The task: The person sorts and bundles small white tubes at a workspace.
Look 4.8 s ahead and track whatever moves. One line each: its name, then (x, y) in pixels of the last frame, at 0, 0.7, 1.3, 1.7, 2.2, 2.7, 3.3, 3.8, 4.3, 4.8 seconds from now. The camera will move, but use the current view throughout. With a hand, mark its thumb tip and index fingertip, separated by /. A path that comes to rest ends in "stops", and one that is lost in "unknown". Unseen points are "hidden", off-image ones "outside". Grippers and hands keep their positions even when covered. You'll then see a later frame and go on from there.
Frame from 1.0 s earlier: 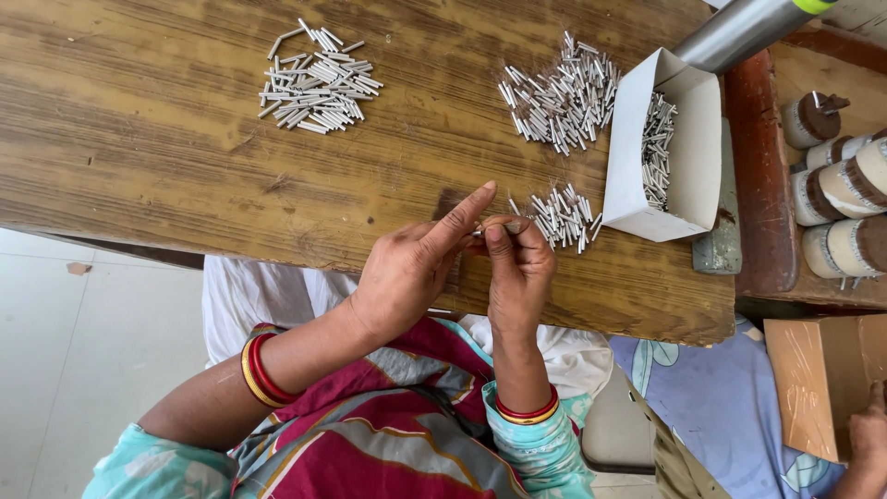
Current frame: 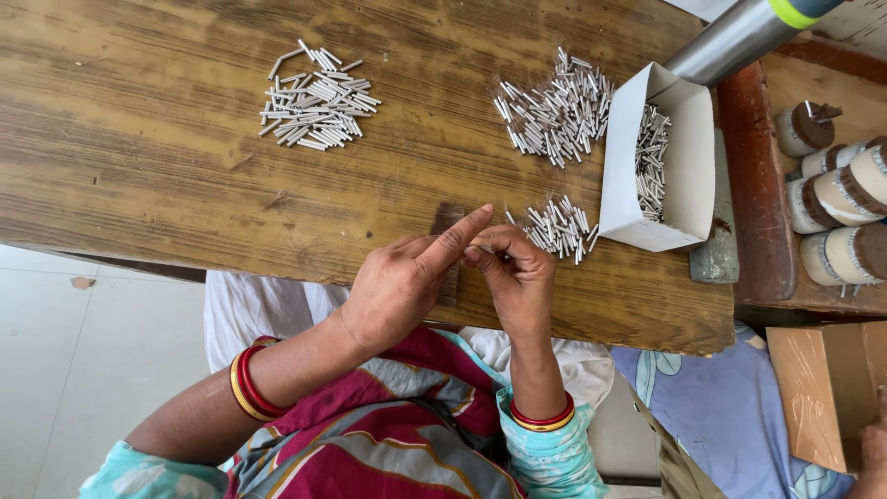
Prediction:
small tuft of brown bristles: (480, 248) (477, 238) (489, 231) (475, 238) (482, 242) hidden hidden hidden hidden hidden
left hand: (443, 266)/(481, 207) (464, 253)/(468, 189) (424, 205)/(422, 166) (461, 236)/(466, 233) (465, 252)/(477, 230) (431, 246)/(436, 182) (422, 228)/(432, 180) (432, 270)/(439, 265) (438, 279)/(447, 260) (446, 275)/(456, 250)
right hand: (467, 251)/(470, 244) (487, 241)/(485, 225) (492, 239)/(523, 209) (477, 245)/(505, 216) (485, 246)/(517, 214) (563, 244)/(559, 193) (531, 240)/(509, 184) (457, 272)/(458, 251) stops

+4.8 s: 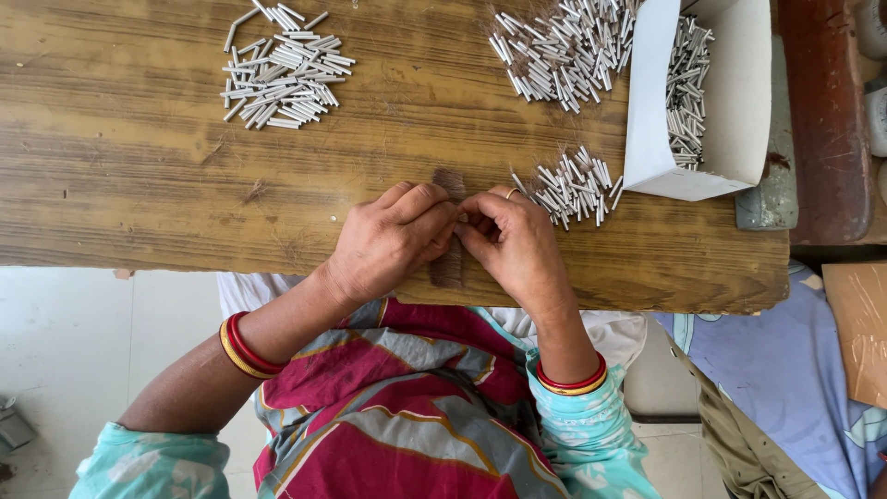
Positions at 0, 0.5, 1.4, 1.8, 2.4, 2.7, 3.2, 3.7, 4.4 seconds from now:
small tuft of brown bristles: hidden (470, 214) (478, 212) (472, 222) (506, 206) (508, 201) (516, 193) (518, 198) (492, 209)
left hand: (447, 238)/(457, 211) (448, 214)/(457, 218) (448, 212)/(462, 217) (443, 218)/(456, 224) (252, 11)/(251, 17) (245, 7)/(245, 13) outside outside (462, 211)/(477, 215)
right hand: (462, 232)/(462, 211) (469, 235)/(469, 194) (501, 209)/(500, 205) (459, 226)/(462, 213) (490, 211)/(491, 207) (507, 206)/(505, 202) (521, 202)/(518, 202) (519, 209)/(517, 204) (494, 212)/(498, 209)

